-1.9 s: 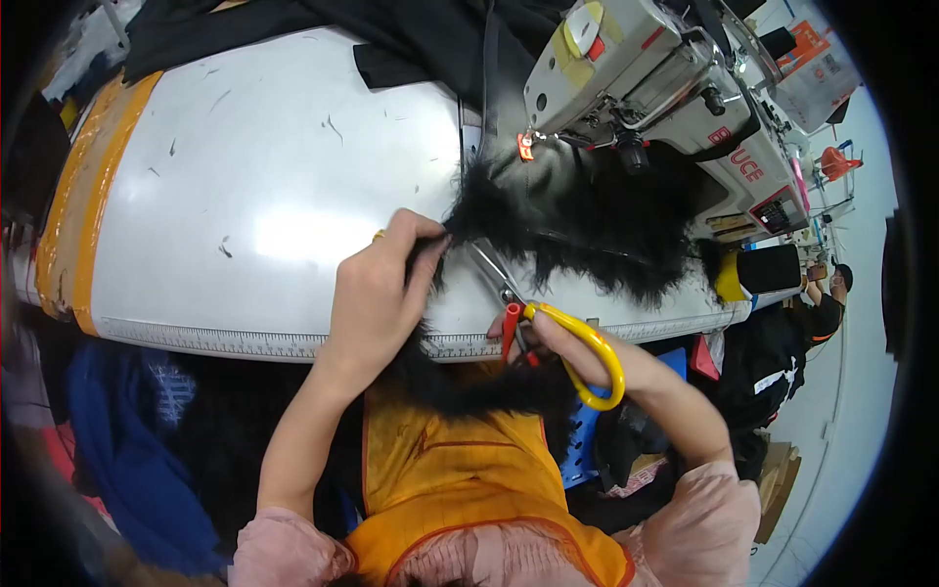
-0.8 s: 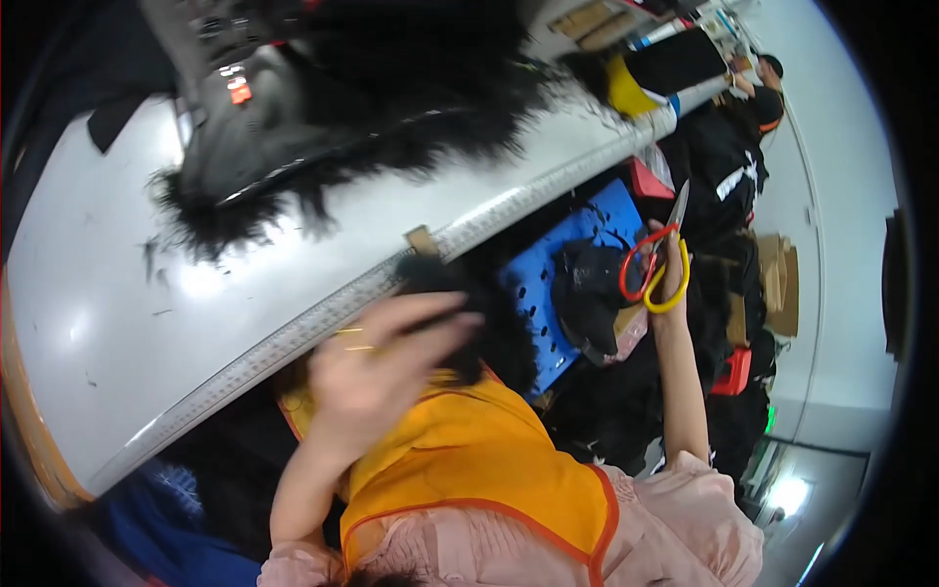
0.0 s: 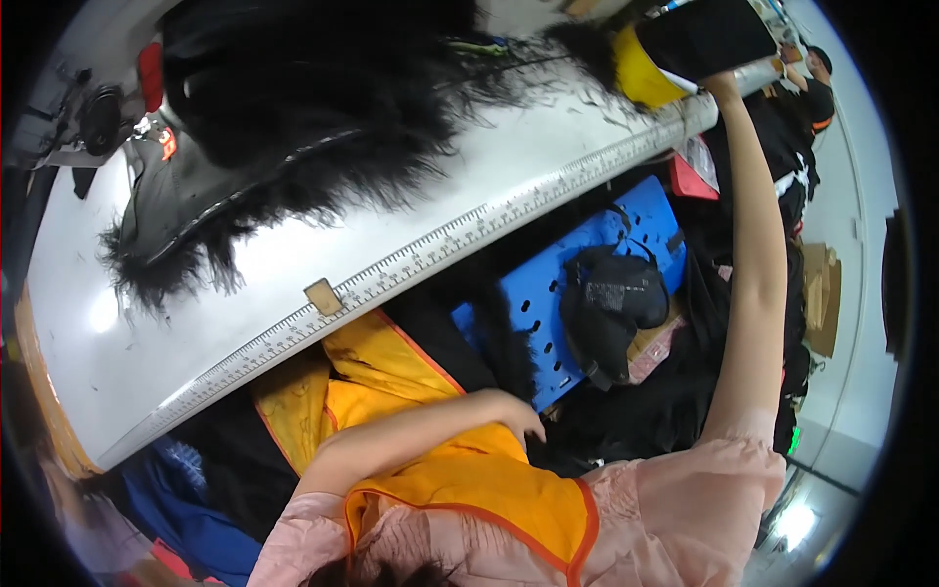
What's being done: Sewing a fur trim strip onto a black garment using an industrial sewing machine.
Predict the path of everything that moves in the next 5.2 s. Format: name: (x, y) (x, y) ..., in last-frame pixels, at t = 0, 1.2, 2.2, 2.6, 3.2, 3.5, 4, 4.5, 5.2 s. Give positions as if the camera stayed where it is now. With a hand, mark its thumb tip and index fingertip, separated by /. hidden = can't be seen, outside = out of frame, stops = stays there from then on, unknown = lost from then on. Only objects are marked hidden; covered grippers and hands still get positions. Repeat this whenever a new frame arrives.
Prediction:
black fur trim strip: (499, 345) hidden hidden hidden (193, 528) (193, 528) (276, 509) (218, 469) (180, 330)
black garment: (264, 110) (100, 119) (93, 239) (109, 335) (137, 288) (137, 288) (137, 288) (65, 304) (90, 218)
left hand: (517, 454)/(542, 441) (57, 262)/(58, 242) (40, 364)/(36, 342) (116, 303)/(103, 277) (226, 465)/(216, 465) (250, 462)/(245, 455) (472, 479)/(468, 463) (104, 274)/(93, 249) (184, 205)/(184, 168)
right hand: (689, 53)/(689, 40) outside/(191, 50) (177, 98)/(159, 89) (292, 59)/(280, 51) (375, 421)/(354, 426) (317, 455)/(294, 433) (457, 262)/(421, 202) (322, 193)/(308, 188) (282, 189)/(211, 197)

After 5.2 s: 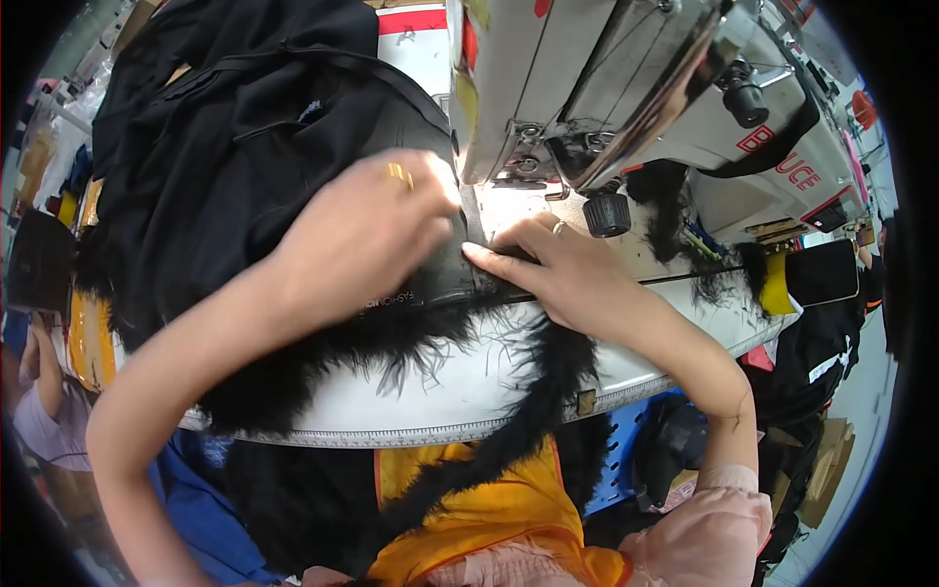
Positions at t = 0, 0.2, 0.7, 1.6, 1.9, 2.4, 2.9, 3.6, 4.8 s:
black fur trim strip: (531, 411) (534, 405) (539, 385) (511, 367) (516, 359) (504, 386) (518, 302) (526, 416) (466, 448)
black garment: (257, 169) (260, 177) (261, 171) (260, 151) (251, 141) (225, 163) (264, 186) (216, 205) (226, 171)
left hand: (434, 245)/(440, 206) (423, 315)/(444, 279) (426, 321)/(462, 268) (422, 272)/(457, 223) (430, 264)/(463, 214) (428, 242)/(459, 201) (603, 501)/(672, 450) (384, 282)/(413, 257) (416, 305)/(431, 277)
right hand: (529, 280)/(467, 255) (556, 257)/(516, 231) (520, 255)/(497, 231) (524, 242)/(498, 228) (522, 228)/(509, 214) (515, 209)/(518, 192) (475, 247)/(470, 215) (477, 278)/(467, 248) (491, 288)/(472, 268)

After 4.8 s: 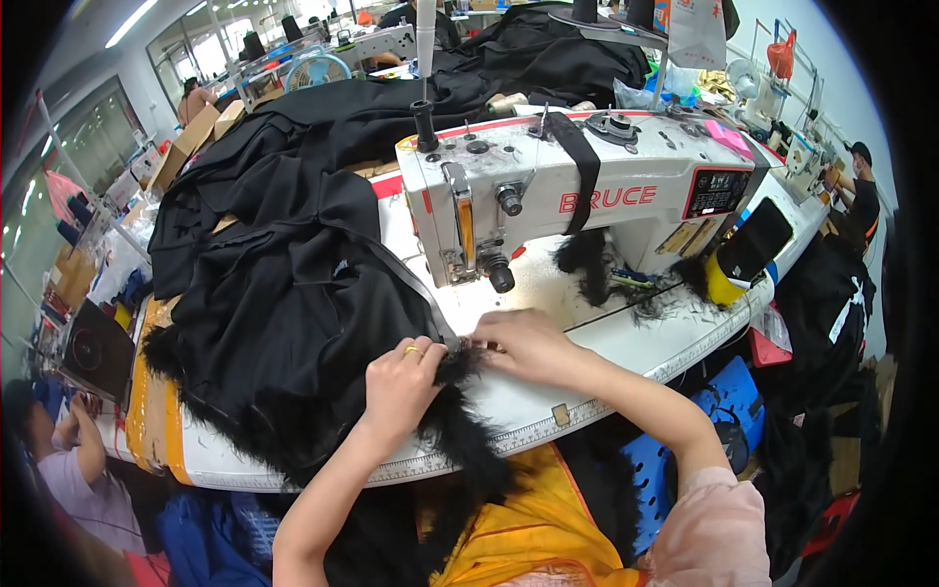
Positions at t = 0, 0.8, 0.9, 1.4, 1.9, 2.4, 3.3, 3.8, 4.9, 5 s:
black fur trim strip: (469, 448) (415, 423) (416, 425) (394, 420) (391, 426) (389, 427) (415, 429) (410, 432) (411, 449) (400, 453)
black garment: (286, 301) (309, 288) (310, 284) (310, 279) (306, 280) (299, 280) (312, 287) (305, 281) (286, 261) (279, 270)
left hand: (431, 378)/(437, 354) (434, 331)/(452, 314) (430, 337)/(449, 319) (410, 335)/(431, 317) (409, 334)/(427, 316) (413, 326)/(431, 309) (433, 331)/(450, 315) (434, 325)/(444, 310) (430, 346)/(449, 326) (410, 348)/(436, 329)
right hand: (480, 357)/(465, 346) (497, 319)/(477, 305) (499, 328)/(477, 311) (504, 330)/(500, 322) (497, 331)/(500, 325) (504, 308)/(512, 304) (526, 300)/(523, 298) (519, 304)/(512, 298) (494, 339)/(470, 316) (491, 327)/(460, 305)

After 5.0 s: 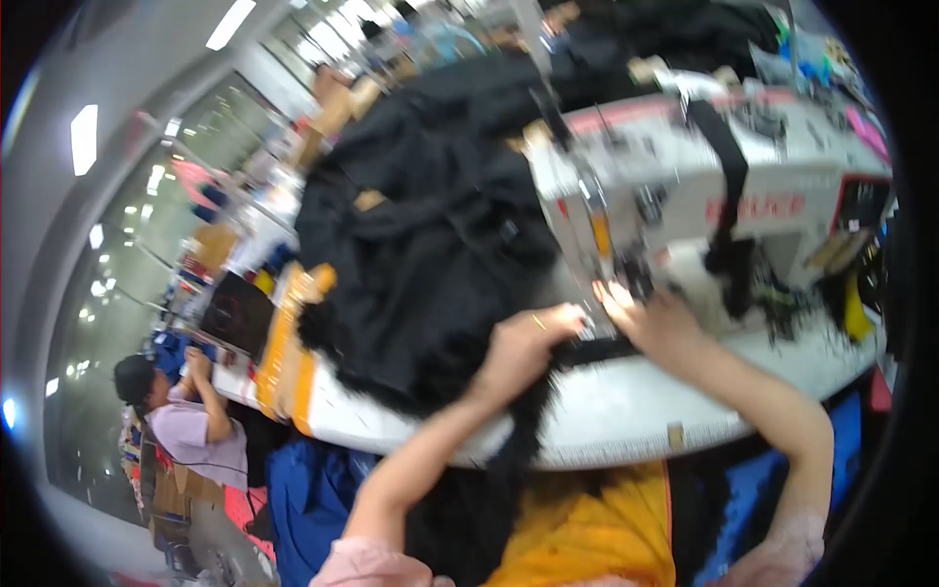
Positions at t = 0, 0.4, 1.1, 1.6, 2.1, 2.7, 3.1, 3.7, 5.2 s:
black fur trim strip: (518, 440) (516, 437) (524, 431) (516, 434) (520, 435) (534, 425) (531, 445) (531, 433) (537, 411)
black garment: (425, 249) (454, 260) (458, 260) (457, 263) (463, 271) (455, 264) (454, 274) (464, 270) (474, 259)
left hand: (551, 337)/(579, 322) (574, 323)/(590, 315) (578, 320)/(597, 304) (547, 333)/(560, 319) (561, 345)/(579, 325) (574, 315)/(595, 299) (570, 325)/(577, 318) (564, 346)/(582, 325) (593, 316)/(601, 305)
right hand: (635, 325)/(608, 297) (669, 311)/(650, 292) (675, 298)/(662, 290) (683, 307)/(647, 297) (669, 308)/(650, 293) (669, 292)/(669, 283) (700, 292)/(665, 281) (673, 328)/(666, 315) (676, 296)/(676, 293)

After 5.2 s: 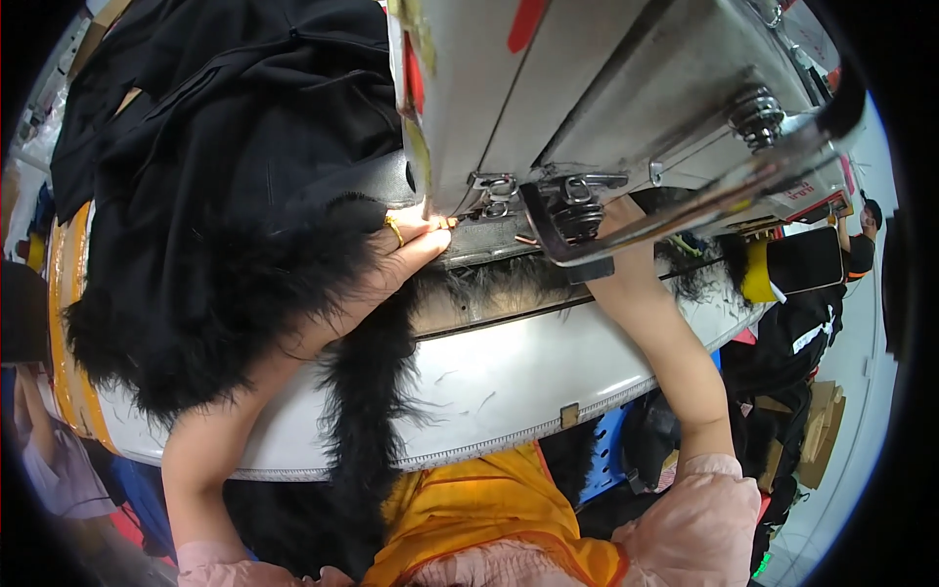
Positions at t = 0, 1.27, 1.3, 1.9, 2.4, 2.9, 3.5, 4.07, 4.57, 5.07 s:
black fur trim strip: (367, 396) (359, 412) (360, 401) (367, 417) (347, 404) (357, 435) (351, 391) (364, 416) (386, 440) (355, 415)
black garment: (235, 169) (240, 168) (232, 163) (218, 116) (204, 143) (243, 155) (228, 126) (238, 141) (230, 143) (228, 135)
left hand: (432, 249)/(440, 227) (281, 293)/(338, 235) (259, 262)/(314, 200) (367, 316)/(404, 239) (379, 249)/(394, 187) (415, 302)/(437, 266) (366, 274)/(420, 241) (413, 263)/(412, 225) (421, 315)/(448, 267) (350, 287)/(363, 227)
right hand: (552, 219)/(554, 216) (538, 257)/(485, 221) (536, 257)/(483, 223) (511, 250)/(471, 213) (528, 240)/(492, 199) (517, 279)/(480, 230) (537, 231)/(514, 208) (530, 256)/(478, 224) (518, 258)/(471, 223) (532, 252)/(486, 209)

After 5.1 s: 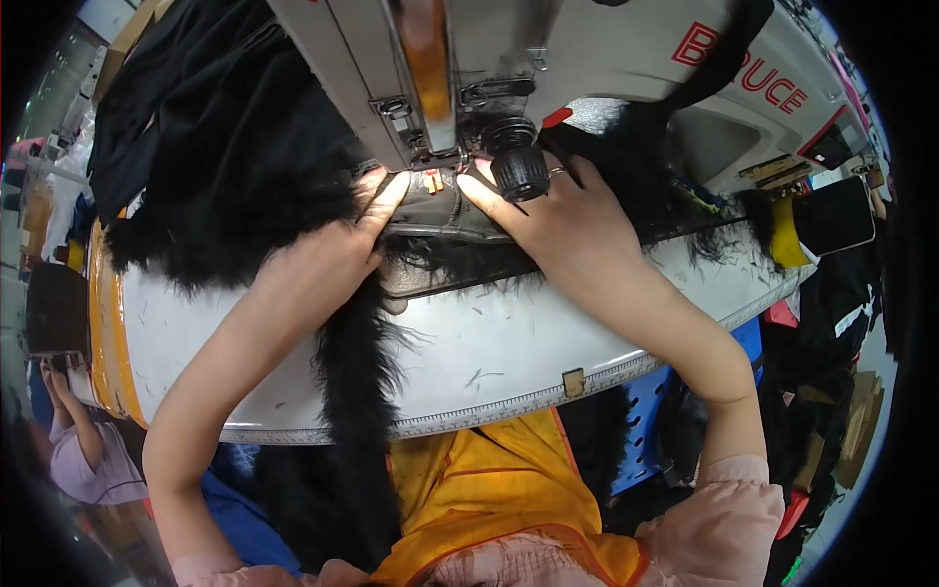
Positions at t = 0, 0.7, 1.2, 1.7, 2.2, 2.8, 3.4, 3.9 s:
black fur trim strip: (357, 382) (354, 366) (363, 374) (364, 371) (417, 391) (416, 389) (287, 390) (284, 389)
left hand: (357, 261)/(368, 206) (366, 242)/(408, 213) (376, 226)/(428, 194) (360, 227)/(386, 203) (401, 294)/(403, 241) (419, 295)/(416, 240) (319, 239)/(346, 223) (410, 255)/(433, 230)
right hand: (528, 214)/(474, 174) (516, 199)/(488, 173) (528, 181)/(540, 180) (533, 183)/(468, 163) (557, 230)/(496, 207) (531, 216)/(481, 176) (542, 237)/(489, 190) (531, 234)/(474, 200)

